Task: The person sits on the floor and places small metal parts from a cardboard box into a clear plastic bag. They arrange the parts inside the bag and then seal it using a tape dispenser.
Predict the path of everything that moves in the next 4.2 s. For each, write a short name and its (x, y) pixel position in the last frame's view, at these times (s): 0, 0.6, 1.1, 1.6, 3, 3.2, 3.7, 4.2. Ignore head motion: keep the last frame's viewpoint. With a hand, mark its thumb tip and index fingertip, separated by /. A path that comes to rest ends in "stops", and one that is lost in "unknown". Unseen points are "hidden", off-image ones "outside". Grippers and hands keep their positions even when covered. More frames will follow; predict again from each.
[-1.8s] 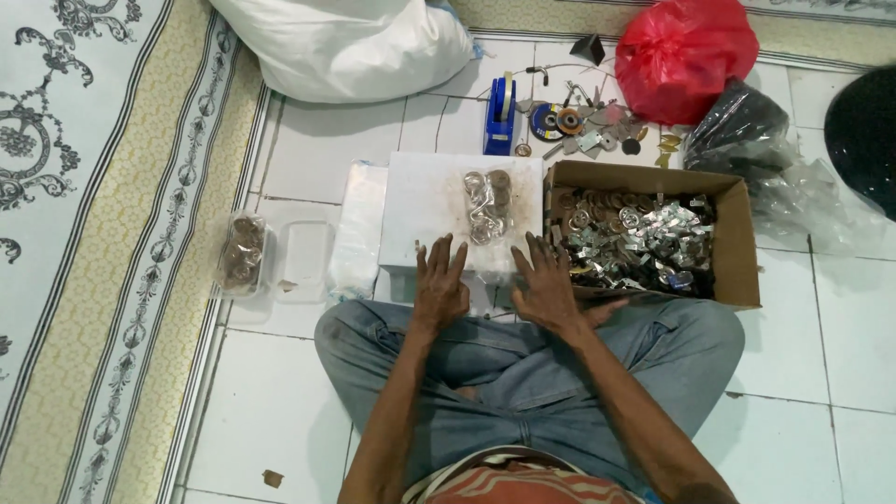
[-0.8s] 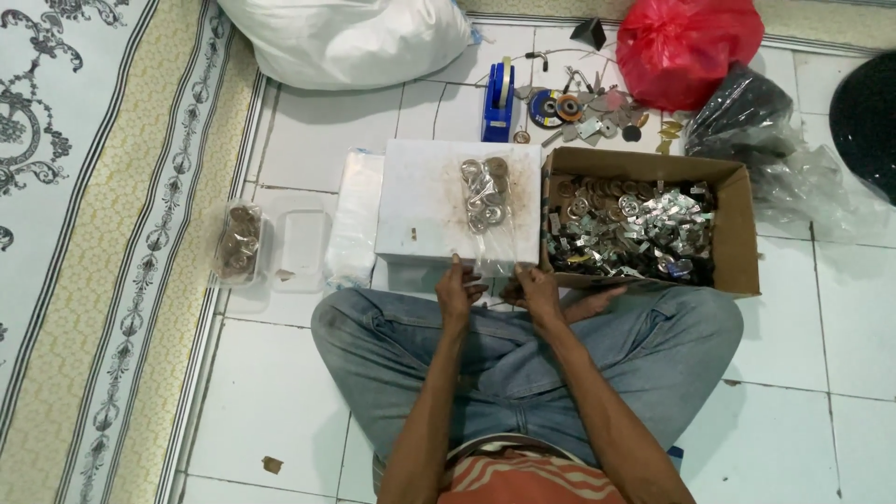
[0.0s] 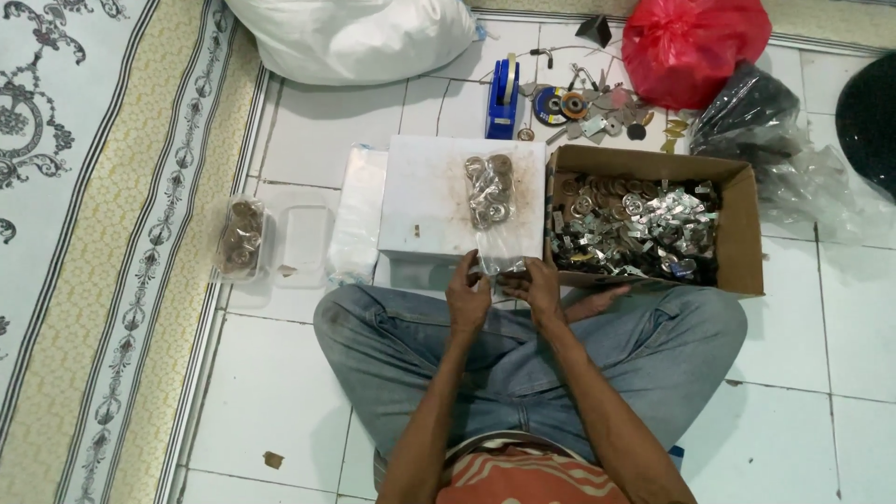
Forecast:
left hand: (485, 280)/(474, 247) (479, 274)/(479, 255) (470, 261)/(486, 247) (481, 250)/(475, 253) (480, 246)/(481, 243) (482, 239)/(476, 240) stops
right hand: (526, 256)/(524, 258) (519, 273)/(516, 246) (522, 268)/(511, 249) (511, 245)/(520, 250) (513, 238)/(514, 235) (513, 231)/(519, 232) (513, 233)/(522, 229) (504, 258)/(502, 235)

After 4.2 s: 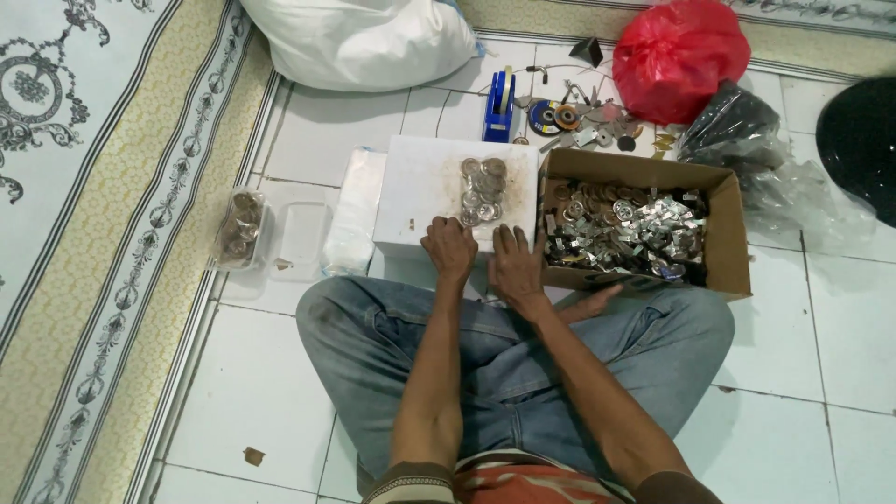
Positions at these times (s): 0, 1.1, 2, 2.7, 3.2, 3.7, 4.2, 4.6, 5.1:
left hand: (468, 231)/(462, 233) (487, 265)/(485, 233) (480, 261)/(496, 234) (490, 266)/(492, 234) (490, 268)/(497, 231) (488, 268)/(497, 229) (488, 271)/(497, 231) (494, 260)/(500, 228) (493, 258)/(500, 228)
right hand: (495, 253)/(494, 229) (496, 269)/(498, 230) (509, 269)/(501, 229) (513, 125)/(521, 120) (510, 125)/(515, 128) (512, 121)/(516, 124) (508, 132)/(523, 134) stops

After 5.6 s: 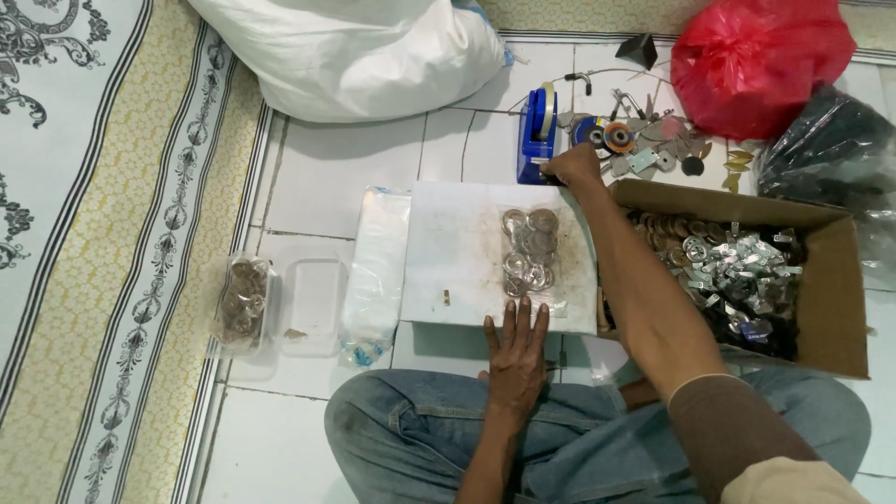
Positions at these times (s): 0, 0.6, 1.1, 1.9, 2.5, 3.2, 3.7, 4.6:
strip of clear adhesive tape: (540, 162) (543, 165) (543, 166) (555, 245) (541, 282) (540, 286) (540, 280) hidden
left hand: (538, 336)/(548, 305) (540, 336)/(547, 304) (538, 345)/(546, 305) (547, 329)/(547, 299) (548, 333)/(533, 300) (554, 339)/(537, 300) (554, 339)/(537, 300) (546, 333)/(528, 300)
right hand: (542, 174)/(560, 166) (544, 177)/(563, 167) (556, 180)/(561, 180) (553, 257)/(554, 248) (536, 291)/(535, 286) (533, 293)/(536, 291) (537, 280)/(555, 278) (565, 261)/(556, 257)

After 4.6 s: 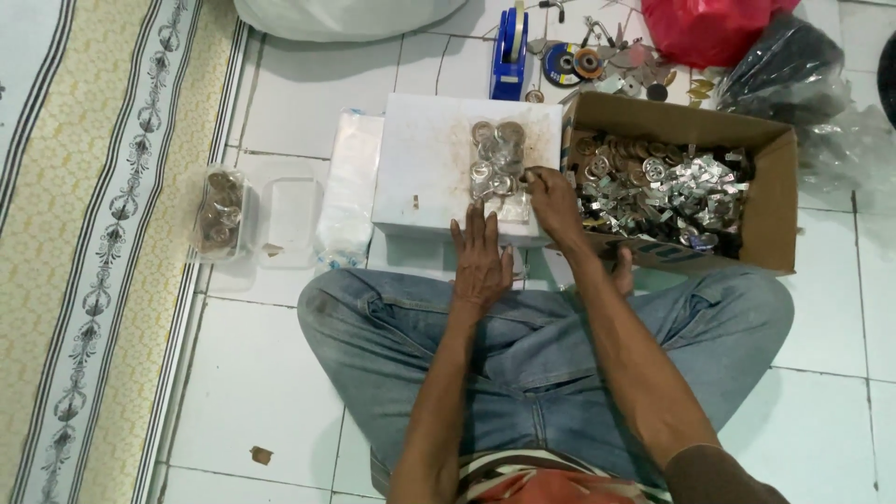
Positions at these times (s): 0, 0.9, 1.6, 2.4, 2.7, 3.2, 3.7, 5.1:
clear plastic bag of round metal parts: (497, 165) (495, 162) (508, 172) (474, 207) (476, 199) (484, 194) (472, 203) (493, 191)
left hand: (510, 245)/(494, 211) (484, 225)/(480, 199) (486, 165)/(492, 171) (436, 226)/(445, 221) (470, 235)/(467, 228) (495, 254)/(490, 266) (434, 235)/(440, 239) (481, 203)/(476, 186)
right hand: (530, 176)/(523, 177) (518, 220)/(514, 207) (541, 197)/(498, 217) (503, 180)/(510, 186) (492, 161)/(497, 169) (521, 173)/(522, 176) (503, 186)/(506, 185) (502, 215)/(508, 182)

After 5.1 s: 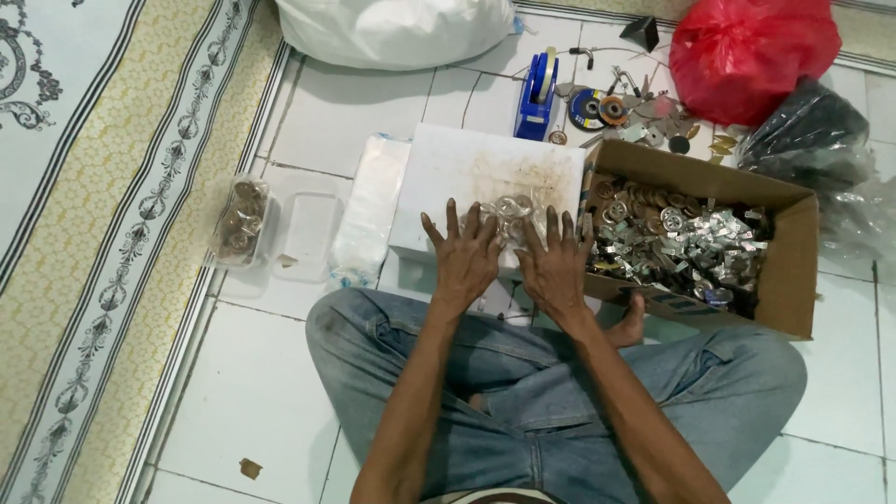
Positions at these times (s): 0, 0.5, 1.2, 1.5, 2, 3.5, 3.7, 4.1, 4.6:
clear plastic bag of round metal parts: (510, 224) (500, 226) (497, 228) (501, 225) (509, 225) (470, 235) (461, 233) (448, 221) (322, 223)
left hand: (497, 235)/(494, 217) (482, 242)/(472, 213) (462, 248)/(460, 248) (469, 240)/(457, 239) (480, 220)/(474, 232) (434, 243)/(439, 233) (451, 248)/(439, 233) (428, 234)/(425, 227) (312, 243)/(313, 241)
right hand: (517, 248)/(525, 217) (493, 253)/(503, 210) (531, 224)/(537, 216) (539, 213)/(551, 204) (537, 212)/(545, 208) (506, 205)/(497, 198) (487, 224)/(487, 207) (477, 208)/(476, 195) (340, 196)/(330, 183)

